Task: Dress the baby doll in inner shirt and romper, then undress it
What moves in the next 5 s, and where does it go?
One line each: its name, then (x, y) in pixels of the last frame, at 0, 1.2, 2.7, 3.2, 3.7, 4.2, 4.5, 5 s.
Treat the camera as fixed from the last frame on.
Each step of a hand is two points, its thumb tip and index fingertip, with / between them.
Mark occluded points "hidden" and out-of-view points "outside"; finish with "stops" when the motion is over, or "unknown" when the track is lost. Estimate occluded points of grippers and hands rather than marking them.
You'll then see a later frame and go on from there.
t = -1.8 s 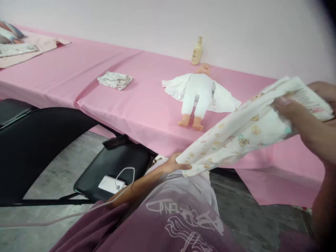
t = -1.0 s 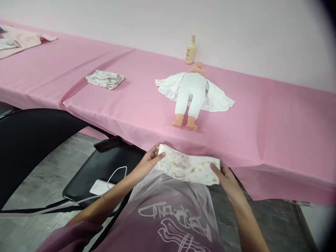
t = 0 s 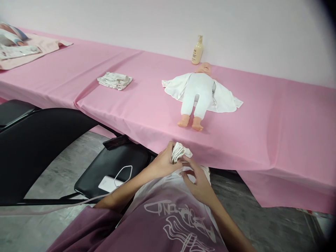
white patterned baby pants: (181, 153) (180, 161) hidden hidden (107, 95) (102, 94) stops
white patterned long-sleeve baby shirt: (217, 95) (217, 95) (217, 95) (217, 95) (217, 95) (217, 95) (217, 95) (179, 91)
left hand: (182, 163)/(178, 152) (184, 150)/(179, 144) unknown
right hand: (182, 172)/(181, 156) (183, 168)/(183, 160) (172, 161)/(172, 165) (172, 161)/(172, 166) (177, 163)/(177, 167) (210, 119)/(209, 118) (197, 87)/(197, 83) (181, 79)/(187, 80)

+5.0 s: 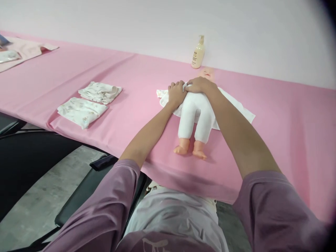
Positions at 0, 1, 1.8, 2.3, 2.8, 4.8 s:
baby doll with white body: (198, 100) (212, 98) (206, 101) (207, 99) (205, 98) (196, 98)
white patterned long-sleeve baby shirt: (177, 106) (192, 105) (183, 103) (228, 117) (228, 120) (224, 114)
left hand: (186, 88)/(185, 85) (181, 85)/(181, 84) (163, 71)/(172, 71) (174, 70)/(179, 62) (230, 97)/(231, 96) (225, 92)/(221, 85)
right hand: (181, 88)/(187, 88) (202, 86)/(205, 78) (192, 89)/(194, 80) (225, 96)/(221, 89) (222, 101)/(222, 94) (232, 101)/(232, 91)

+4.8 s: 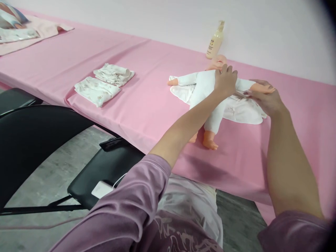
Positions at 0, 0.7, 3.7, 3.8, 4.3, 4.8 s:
baby doll with white body: (208, 89) (211, 90) outside stops
white patterned long-sleeve baby shirt: (236, 107) (229, 108) (212, 96) (217, 97) (216, 97) (215, 114)
left hand: (239, 84)/(236, 76) (196, 83)/(189, 75) (247, 102)/(244, 95) (230, 102)/(228, 94) (211, 108)/(210, 98) (204, 130)/(202, 117)
right hand: (246, 93)/(248, 83) (229, 87)/(237, 84) (266, 122)/(265, 112) (252, 122)/(249, 112) (236, 117)/(233, 108) (238, 142)/(235, 129)

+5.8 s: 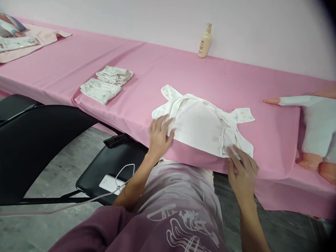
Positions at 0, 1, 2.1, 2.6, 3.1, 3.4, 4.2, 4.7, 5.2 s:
white patterned long-sleeve baby shirt: (200, 125) (201, 126) (199, 124) (203, 116) (200, 115) (204, 115) (204, 112) (204, 115) (203, 115)
left hand: (174, 130)/(173, 119) (177, 113)/(177, 108) (190, 100)/(190, 96) (170, 88)/(164, 89) (172, 83)/(169, 82) (207, 107)/(202, 105) (177, 123)/(179, 126) (185, 119)/(185, 119) unknown
right hand: (230, 160)/(228, 149) (237, 137)/(246, 144) (222, 112)/(224, 107) (250, 102)/(255, 112) unknown

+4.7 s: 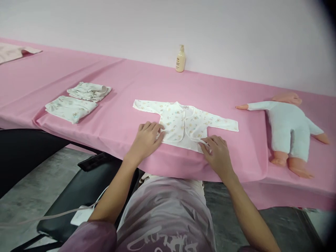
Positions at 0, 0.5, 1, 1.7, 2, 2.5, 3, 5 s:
right hand: (201, 143)/(200, 144) (195, 140)/(192, 138) (186, 140)/(182, 137) (204, 146)/(201, 139) (205, 149)/(205, 145) (201, 137)/(197, 128) (201, 140)/(199, 128) (218, 96)/(226, 98)

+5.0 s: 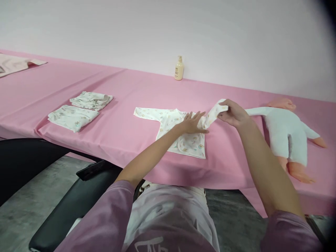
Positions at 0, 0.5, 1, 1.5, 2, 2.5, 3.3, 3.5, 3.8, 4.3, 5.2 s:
white patterned long-sleeve baby shirt: (182, 134) (181, 133) (181, 134) (183, 134) (184, 134) (186, 134) (185, 134) (179, 132) (172, 129) stops
right hand: (216, 103)/(223, 105) (177, 112)/(177, 113) (167, 116)/(173, 110) (193, 118)/(196, 118) (197, 122)/(202, 117) (198, 123)/(203, 117) (187, 116)/(191, 118) (177, 112)/(182, 114) (172, 112)/(174, 112) (168, 144)/(167, 137) (180, 148)/(172, 141)

